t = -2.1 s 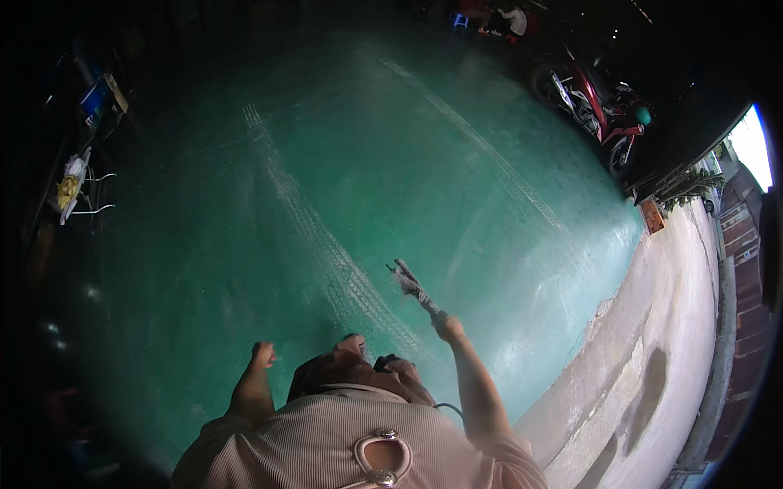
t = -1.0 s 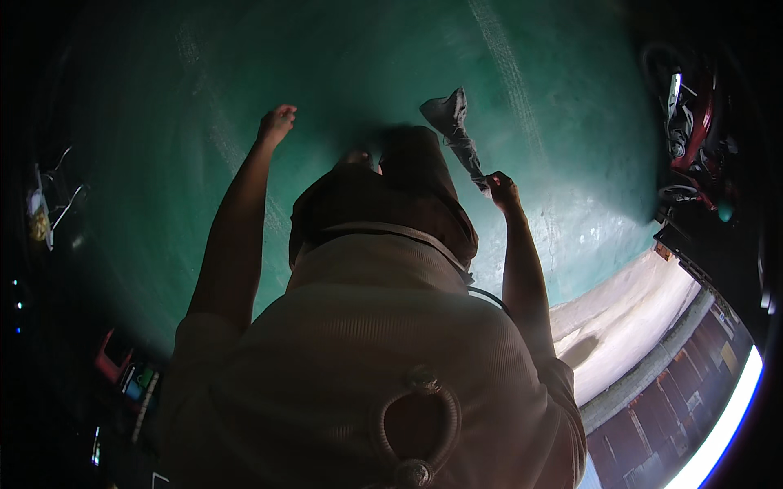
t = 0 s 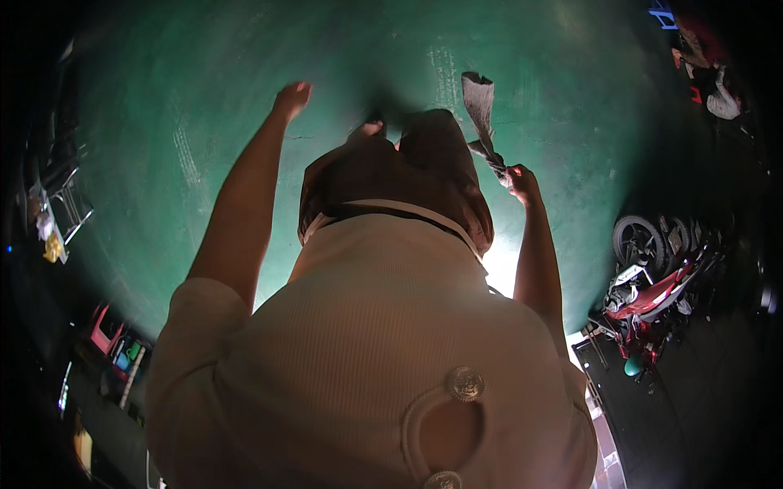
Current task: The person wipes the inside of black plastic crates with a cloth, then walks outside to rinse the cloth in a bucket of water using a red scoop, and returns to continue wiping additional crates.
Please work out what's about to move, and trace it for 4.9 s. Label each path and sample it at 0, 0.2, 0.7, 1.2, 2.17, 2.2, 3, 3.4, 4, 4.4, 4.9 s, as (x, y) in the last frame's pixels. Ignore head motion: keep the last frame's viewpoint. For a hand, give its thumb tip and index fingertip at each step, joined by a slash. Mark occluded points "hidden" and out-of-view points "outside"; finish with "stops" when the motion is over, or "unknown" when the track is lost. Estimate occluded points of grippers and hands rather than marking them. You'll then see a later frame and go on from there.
grey cloth rag: (482, 122) (486, 92) (529, 55) outside outside outside hidden hidden hidden hidden hidden
left hand: (308, 85)/(308, 93) outside (302, 41)/(307, 50) unknown
right hand: (504, 166)/(503, 168) (514, 135)/(513, 139) outside outside unknown

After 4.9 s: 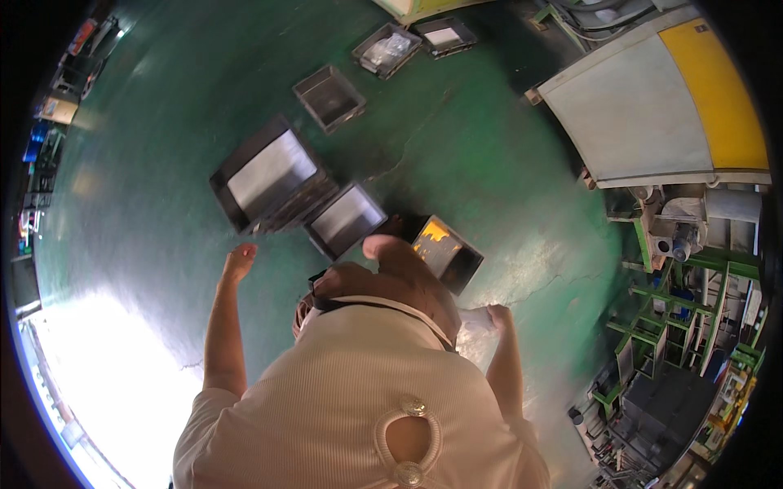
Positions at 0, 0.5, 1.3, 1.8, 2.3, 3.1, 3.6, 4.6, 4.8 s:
grey cloth rag: (475, 319) (511, 178) (348, 98) (334, 105) (334, 105) (385, 125) (386, 113) (376, 135) (364, 135)
empty black plastic crate: (329, 98) (329, 98) (329, 98) (329, 98) (329, 98) (396, 129) (400, 127) (390, 127) (380, 128)
left hand: (253, 251)/(255, 248) (342, 131)/(343, 130) (358, 82)/(359, 85) (459, 106)/(457, 111) (505, 133)/(507, 137) (390, 152)/(377, 158) (394, 152)/(380, 156) (382, 152)/(369, 155) (370, 149)/(358, 152)
right hand: (486, 307)/(490, 312) (542, 143)/(545, 146) (368, 24)/(372, 31) (494, 63)/(493, 63) (481, 79)/(481, 79) (409, 136)/(398, 142) (387, 127)/(379, 118) (379, 152)/(371, 154) (376, 149)/(370, 153)

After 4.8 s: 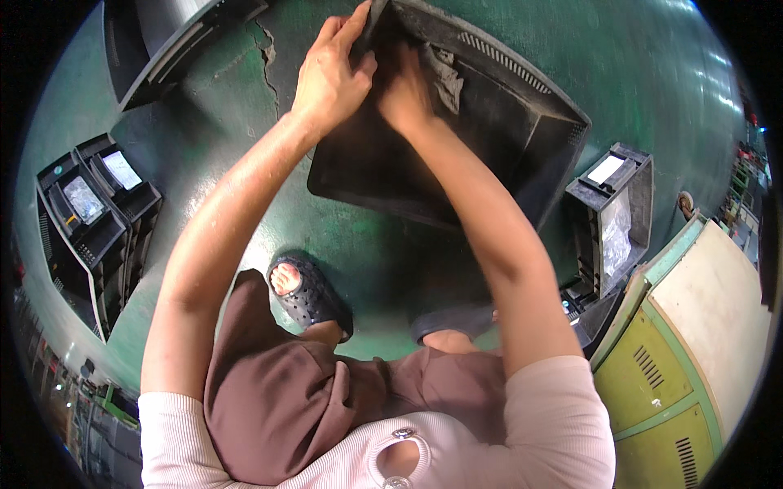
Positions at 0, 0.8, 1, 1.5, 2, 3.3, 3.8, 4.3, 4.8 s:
grey cloth rag: (439, 76) (488, 103) (438, 135) (463, 81) (454, 111) (462, 78) (495, 182) (356, 141) (408, 78)
right hand: (384, 89)/(376, 69) (463, 124)/(463, 115) (388, 145)/(381, 137) (403, 70)/(397, 49) (469, 96)/(462, 65) (466, 94)/(465, 85) (487, 202)/(482, 198) (359, 162)/(353, 154) (377, 98)/(375, 76)

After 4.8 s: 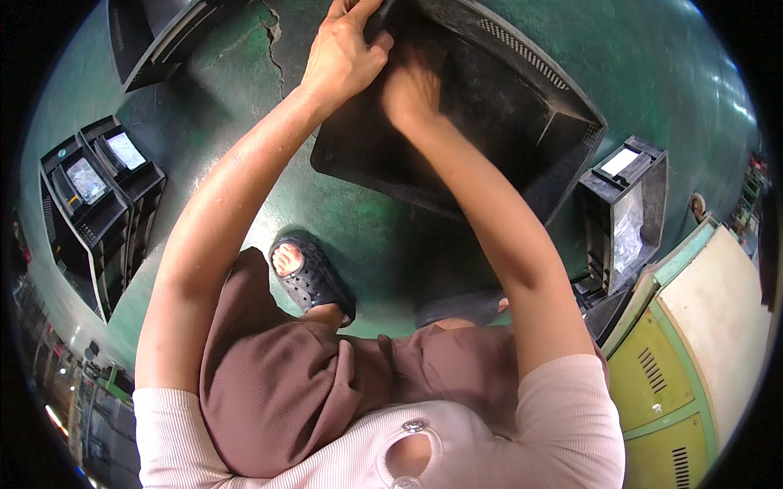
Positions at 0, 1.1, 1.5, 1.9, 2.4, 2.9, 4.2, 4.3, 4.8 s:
grey cloth rag: (422, 59) (465, 135) (465, 63) (543, 106) (496, 71) (507, 169) (453, 184) (467, 186) (500, 149)
empty black plastic crate: (455, 112) (464, 105) (478, 110) (483, 117) (449, 104) (476, 131) (454, 162) (453, 161) (457, 184)
left hand: (383, 35)/outside (382, 39)/outside (385, 38)/outside (393, 39)/outside (332, 214)/(312, 163) (439, 25)/outside (391, 59)/(388, 36) (388, 58)/(385, 36) (362, 107)/(355, 80)
right hand: (389, 76)/(388, 55) (457, 153)/(447, 143) (459, 67)/(452, 46) (530, 125)/(536, 123) (483, 98)/(479, 88) (530, 169)/(531, 173) (478, 206)/(479, 194) (498, 223)/(498, 215) (533, 153)/(532, 156)

